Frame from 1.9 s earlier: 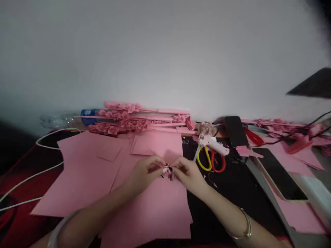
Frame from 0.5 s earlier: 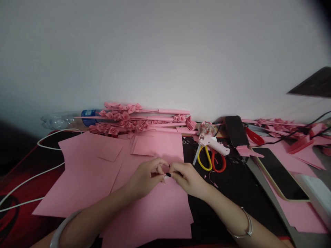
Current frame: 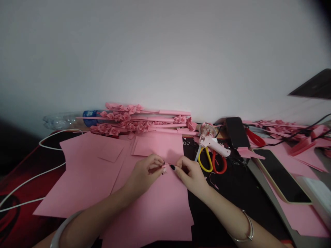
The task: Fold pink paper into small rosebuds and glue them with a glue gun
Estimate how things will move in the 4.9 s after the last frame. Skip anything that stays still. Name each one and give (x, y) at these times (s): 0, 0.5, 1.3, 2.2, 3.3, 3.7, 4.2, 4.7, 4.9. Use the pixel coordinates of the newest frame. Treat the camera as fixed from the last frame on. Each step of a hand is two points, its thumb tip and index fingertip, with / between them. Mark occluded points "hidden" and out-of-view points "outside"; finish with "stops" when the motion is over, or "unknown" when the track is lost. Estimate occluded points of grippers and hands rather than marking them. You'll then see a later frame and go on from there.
left hand: (166, 169)/(163, 167) (167, 175)/(168, 173) (167, 174)/(169, 174) (168, 174)/(167, 183) (164, 176)/(164, 184) (166, 173)/(164, 182) (168, 171)/(165, 183) stops
right hand: (173, 167)/(180, 173) (173, 173)/(172, 180) (175, 174)/(174, 182) (174, 175)/(174, 183) (173, 180)/(172, 186) (174, 177)/(174, 184) (172, 174)/(175, 183) (173, 172)/(178, 184) (171, 171)/(176, 183)

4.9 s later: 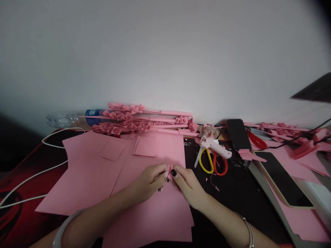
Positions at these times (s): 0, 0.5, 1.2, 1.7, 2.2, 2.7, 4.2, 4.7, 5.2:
left hand: (169, 172)/(164, 183) (168, 174)/(164, 183) (171, 182)/(165, 185) (172, 183)/(163, 188) (170, 174)/(164, 185) (169, 169)/(166, 178) (169, 172)/(168, 193) (168, 169)/(166, 181) (171, 172)/(164, 180)
right hand: (172, 171)/(176, 184) (169, 174)/(177, 181) (167, 179)/(175, 188) (167, 185)/(170, 191) (167, 181)/(168, 189) (170, 174)/(162, 162) (176, 174)/(180, 182) (175, 176)/(178, 184) (173, 173)/(176, 181)

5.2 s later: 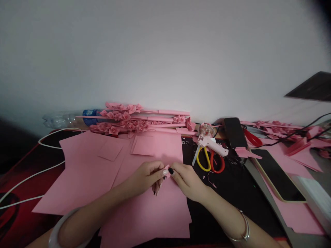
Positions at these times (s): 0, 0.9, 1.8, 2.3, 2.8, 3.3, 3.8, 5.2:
left hand: (169, 170)/(162, 178) (162, 169)/(166, 169) (167, 173)/(165, 164) (166, 171)/(168, 167) (166, 171)/(166, 163) (166, 168)/(163, 161) (165, 169)/(165, 163) (168, 177)/(164, 178)
right hand: (171, 171)/(174, 179) (169, 166)/(172, 174) (171, 171)/(173, 178) (171, 172)/(174, 179) (169, 170)/(174, 177) (172, 170)/(170, 170) (172, 173)/(169, 171) (166, 171)/(174, 173)

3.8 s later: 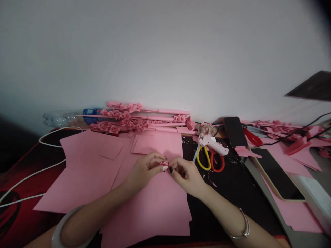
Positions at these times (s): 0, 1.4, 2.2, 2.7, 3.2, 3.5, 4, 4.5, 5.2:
small pink paper rosebud: (165, 165) (167, 173) (166, 172) (166, 170) (166, 167) (167, 168) (167, 171) stops
left hand: (165, 168)/(165, 162) (168, 176)/(164, 177) (166, 173)/(166, 174) (168, 172)/(168, 172) (168, 170)/(168, 165) (168, 171)/(169, 168) (169, 174)/(166, 172) (168, 173)/(166, 174) (167, 173)/(167, 174)
right hand: (172, 172)/(169, 170) (166, 170)/(174, 172) (167, 169)/(175, 171) (168, 167)/(175, 171) (174, 158)/(178, 165) (172, 162)/(174, 163) (167, 167)/(175, 173) stops

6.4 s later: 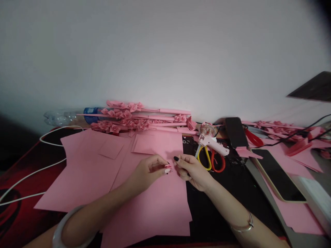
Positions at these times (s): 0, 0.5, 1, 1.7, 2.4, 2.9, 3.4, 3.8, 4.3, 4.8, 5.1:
small pink paper rosebud: (168, 167) (167, 167) (168, 173) (168, 173) (167, 168) (167, 167) (168, 172) (167, 173) (166, 168) (161, 158) (160, 158)
left hand: (169, 170)/(167, 168) (168, 171)/(167, 164) (168, 175)/(166, 174) (167, 174)/(166, 175) (169, 170)/(167, 170) (168, 173)/(167, 167) (168, 174)/(168, 171) (169, 175)/(168, 172) (168, 171)/(166, 166) (166, 159)/(162, 158) (161, 154)/(163, 155)
right hand: (176, 158)/(179, 165) (170, 164)/(172, 164) (167, 169)/(175, 173) (167, 170)/(176, 171) (177, 156)/(180, 164) (169, 169)/(171, 168) (167, 168)/(174, 171) (167, 173)/(175, 173) (171, 163)/(177, 168) (177, 156)/(178, 163) (177, 157)/(177, 164)

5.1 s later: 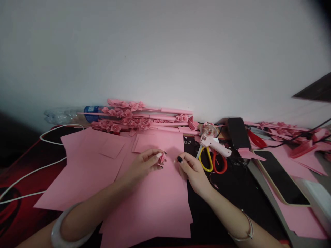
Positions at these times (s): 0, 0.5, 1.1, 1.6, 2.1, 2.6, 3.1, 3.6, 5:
small pink paper rosebud: (161, 158) (163, 159) (160, 152) (160, 151) (167, 163) (166, 162) (163, 156) stops
white hot glue gun: (212, 141) (210, 140) (216, 136) (204, 145) (197, 147) (187, 151) (198, 144) (200, 142) (193, 157)
small pink paper strip: hidden (198, 139) (198, 139) (178, 142) (172, 147) (165, 151) (172, 160) (174, 145) (202, 130)
left hand: (162, 155)/(164, 156) (167, 161)/(163, 155) (162, 153)/(162, 150) (160, 151)/(158, 149) (168, 166)/(166, 162) (166, 163)/(166, 160) (165, 158)/(163, 155) (164, 157)/(162, 152) (164, 159)/(161, 154)
right hand: (179, 158)/(178, 165) (210, 147)/(210, 135) (215, 143)/(219, 133) (198, 152)/(196, 146) (192, 154)/(188, 147) (184, 159)/(186, 161) (194, 150)/(188, 154) (202, 145)/(194, 147) (189, 165)/(196, 171)

